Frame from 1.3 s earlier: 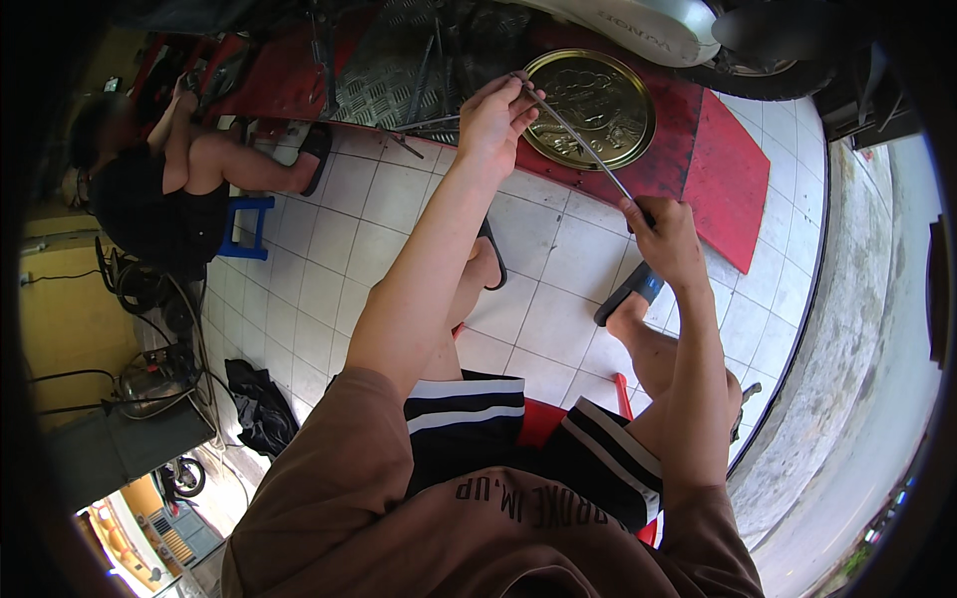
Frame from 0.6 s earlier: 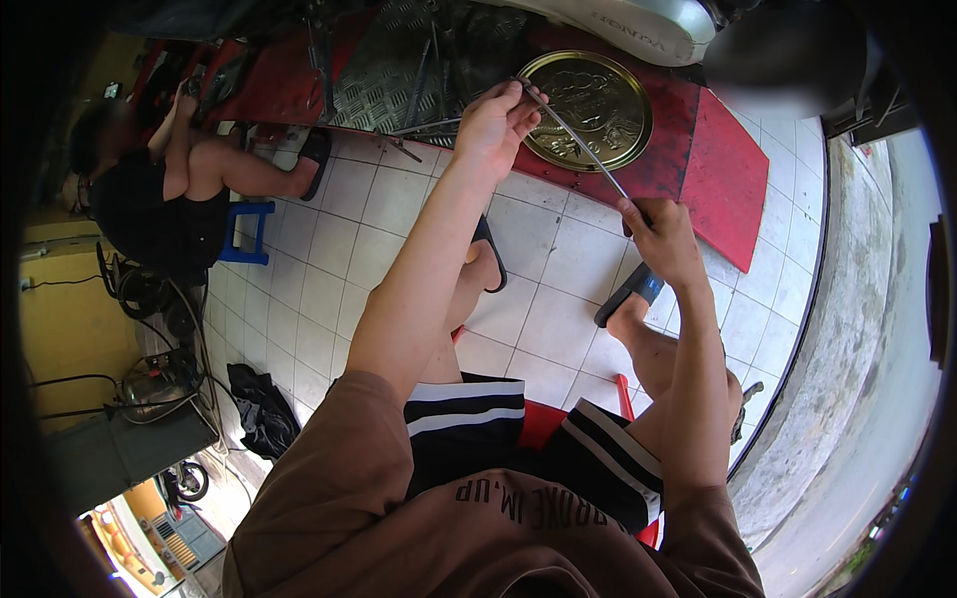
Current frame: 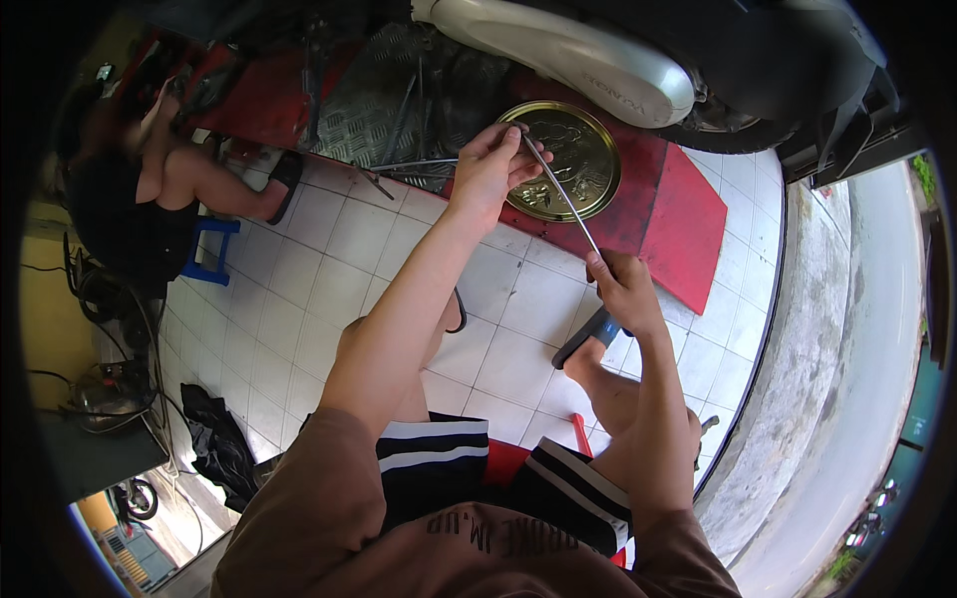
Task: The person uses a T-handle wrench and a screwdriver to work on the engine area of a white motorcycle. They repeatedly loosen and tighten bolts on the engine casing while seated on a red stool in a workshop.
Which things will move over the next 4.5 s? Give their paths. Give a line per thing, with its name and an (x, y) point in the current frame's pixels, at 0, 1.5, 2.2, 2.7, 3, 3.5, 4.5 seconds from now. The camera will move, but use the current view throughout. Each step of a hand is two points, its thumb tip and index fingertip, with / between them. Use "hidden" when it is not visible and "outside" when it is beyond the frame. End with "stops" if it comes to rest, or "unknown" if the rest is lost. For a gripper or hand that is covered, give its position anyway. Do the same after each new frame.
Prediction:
blue-handled screwdriver: (586, 233) (631, 187) (628, 181) (623, 181) (624, 181) (618, 179) (582, 159)
left hand: (513, 128)/(526, 129) (581, 148)/(589, 156) (583, 152)/(589, 160) (577, 150)/(583, 166) (579, 175)/(583, 214) (591, 275)/(595, 323) (571, 265)/(539, 243)
right hand: (593, 250)/(596, 280) (640, 197)/(612, 199) (635, 178)/(612, 177) (633, 175)/(606, 171) (632, 164)/(604, 158) (637, 153)/(604, 161) (606, 197)/(557, 181)

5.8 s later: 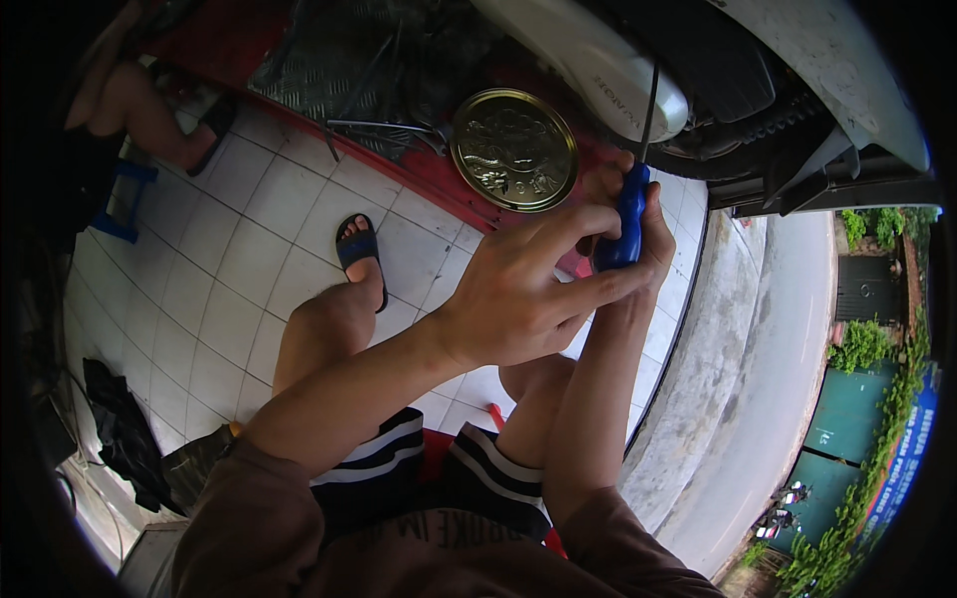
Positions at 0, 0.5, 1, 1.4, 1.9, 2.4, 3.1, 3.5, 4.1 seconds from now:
left hand: (600, 288)/(642, 268) (602, 284)/(639, 253) (597, 275)/(643, 248) (600, 276)/(636, 255) (601, 282)/(650, 255) (607, 280)/(639, 261) (607, 262)/(629, 241) (607, 275)/(632, 255) (601, 269)/(619, 248)

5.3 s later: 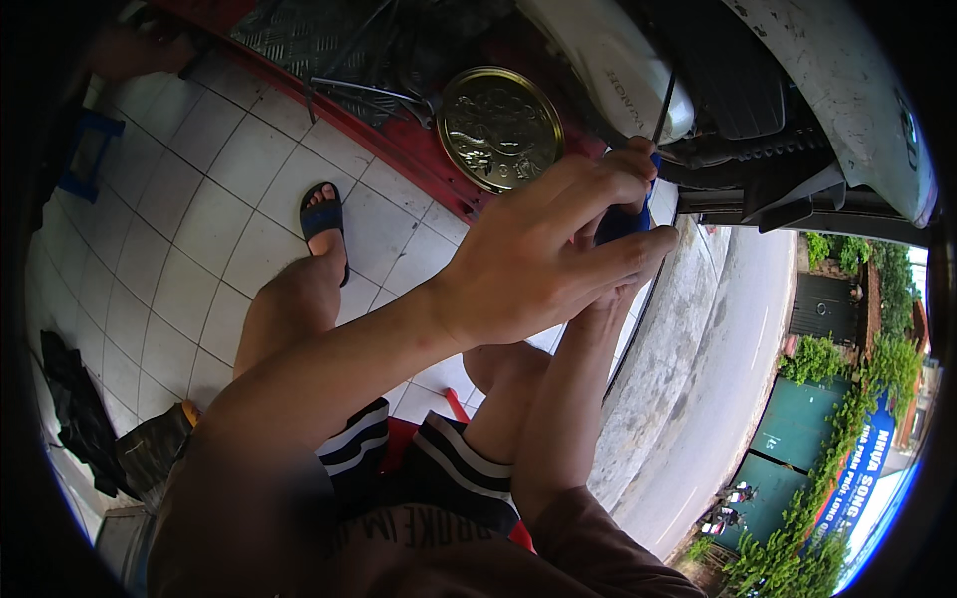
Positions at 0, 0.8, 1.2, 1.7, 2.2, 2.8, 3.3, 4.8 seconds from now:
blue-handled screwdriver: (652, 158) (654, 157) (650, 160) (667, 157) (662, 158) (652, 149) (645, 157) (556, 227)
left hand: (623, 268)/(651, 237) (601, 255)/(635, 236) (600, 270)/(645, 258) (606, 256)/(665, 241) (598, 248)/(647, 223) (644, 256)/(618, 283) (610, 261)/(588, 232) (495, 299)/(472, 277)
right hand: (673, 198)/(644, 150) (681, 189)/(641, 142) (680, 183)/(633, 153) (696, 198)/(649, 149) (695, 188)/(644, 164) (677, 180)/(640, 151) (663, 165)/(617, 173) (573, 256)/(573, 254)

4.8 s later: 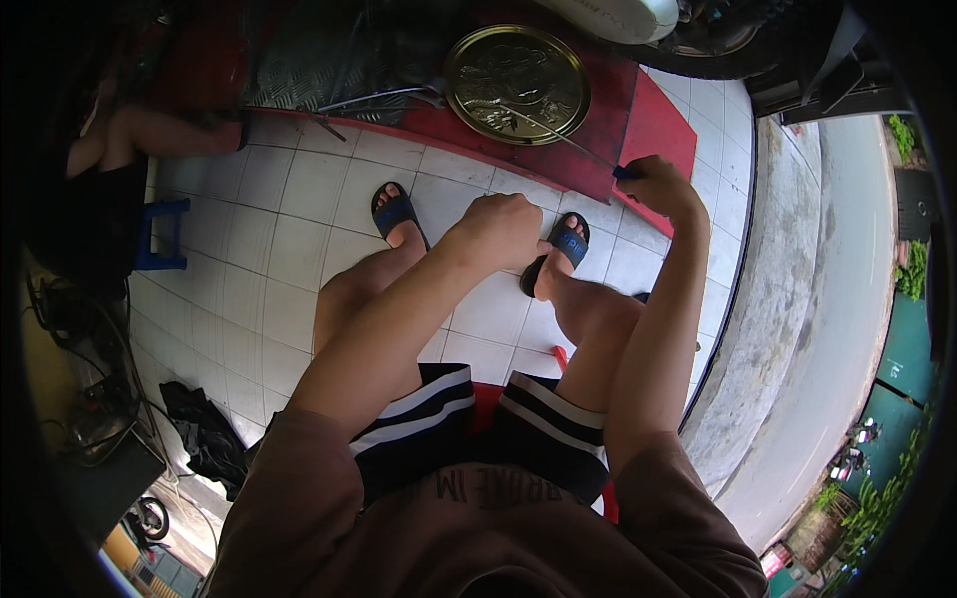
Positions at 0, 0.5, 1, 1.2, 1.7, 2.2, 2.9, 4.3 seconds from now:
blue-handled screwdriver: (598, 160) (636, 156) (645, 171) (646, 169) (633, 144) (606, 126) (604, 135) (513, 136)
small metal screw: hidden hidden hidden (503, 103) (502, 74) (502, 38) (502, 49) (431, 17)
left hand: (544, 249)/(519, 233) (525, 146)/(520, 140) (500, 125)/(501, 112) (507, 108)/(507, 104) (493, 58)/(497, 70) (484, 36)/(489, 32) (490, 41)/(493, 40) (451, 16)/(430, 7)
right hand: (624, 186)/(627, 184) (650, 172)/(654, 194) (661, 192)/(657, 200) (659, 183)/(657, 195) (658, 168)/(662, 192) (632, 149)/(644, 176) (627, 155)/(647, 183) (545, 189)/(542, 169)

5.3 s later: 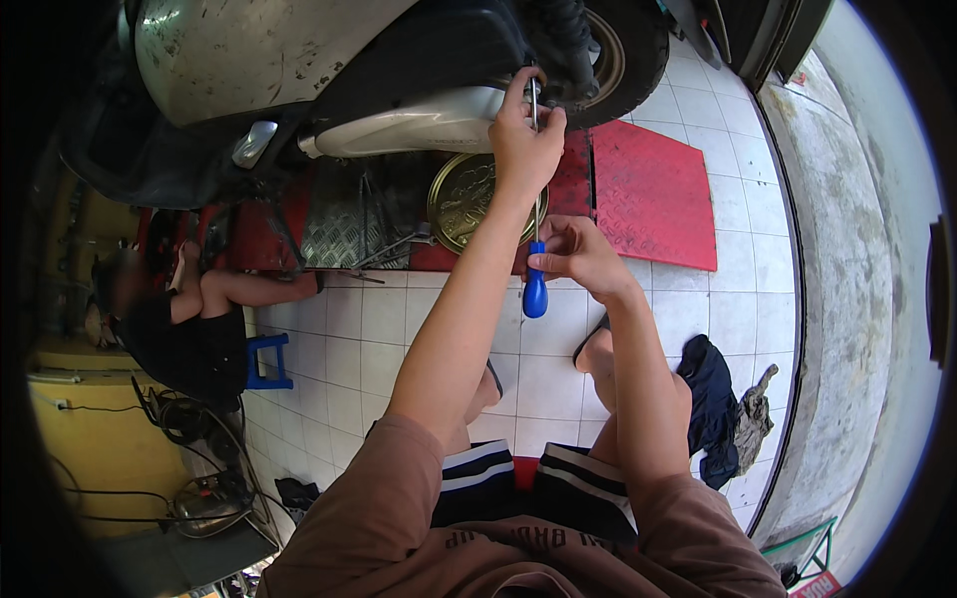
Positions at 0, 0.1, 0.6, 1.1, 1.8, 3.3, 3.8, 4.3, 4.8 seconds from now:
blue-handled screwdriver: (535, 217) (536, 217) (515, 220) (508, 217) (498, 205) (531, 213) (539, 209) (534, 216) (529, 211)
left hand: (560, 113)/(537, 70) (562, 113)/(536, 71) (469, 296)/(526, 323) (508, 308)/(484, 303) (499, 298)/(501, 296) (543, 316)/(534, 299) (510, 304)/(555, 303) (535, 310)/(520, 301) (498, 297)/(533, 301)
right hand: (531, 261)/(542, 251) (531, 260)/(541, 251) (536, 245)/(498, 228) (507, 233)/(487, 236) (509, 220)/(483, 229) (534, 225)/(513, 234) (556, 226)/(519, 228) (535, 242)/(503, 239) (546, 237)/(498, 210)

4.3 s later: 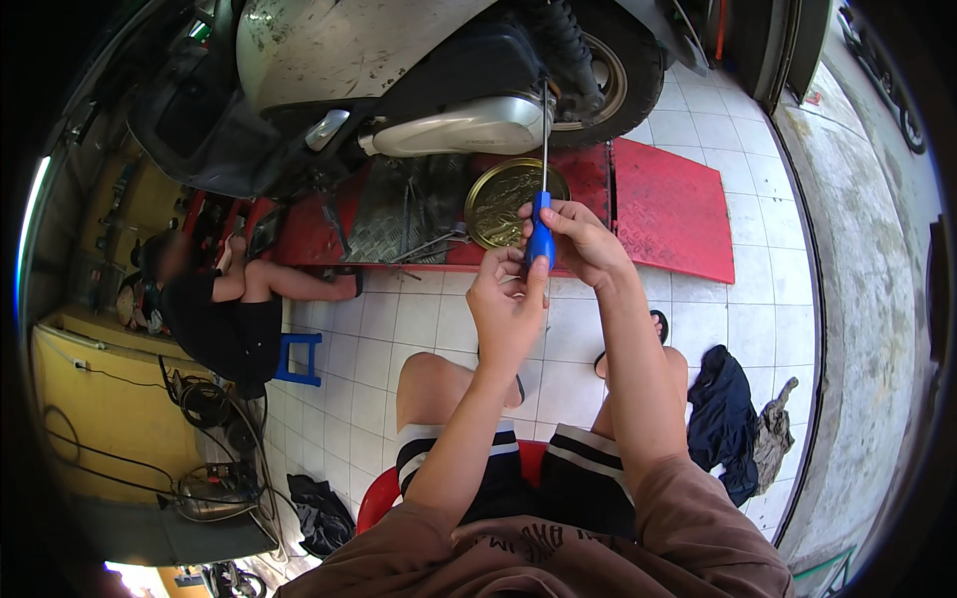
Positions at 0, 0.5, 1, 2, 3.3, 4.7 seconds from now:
left hand: (543, 257)/(532, 254) (514, 251)/(542, 254) (562, 263)/(544, 265) (564, 259)/(539, 257) (537, 245)/(571, 272) (552, 255)/(539, 267)
right hand: (544, 206)/(521, 209) (551, 196)/(516, 184) (548, 198)/(528, 198) (548, 196)/(534, 202) (561, 191)/(533, 191) (537, 190)/(536, 198)

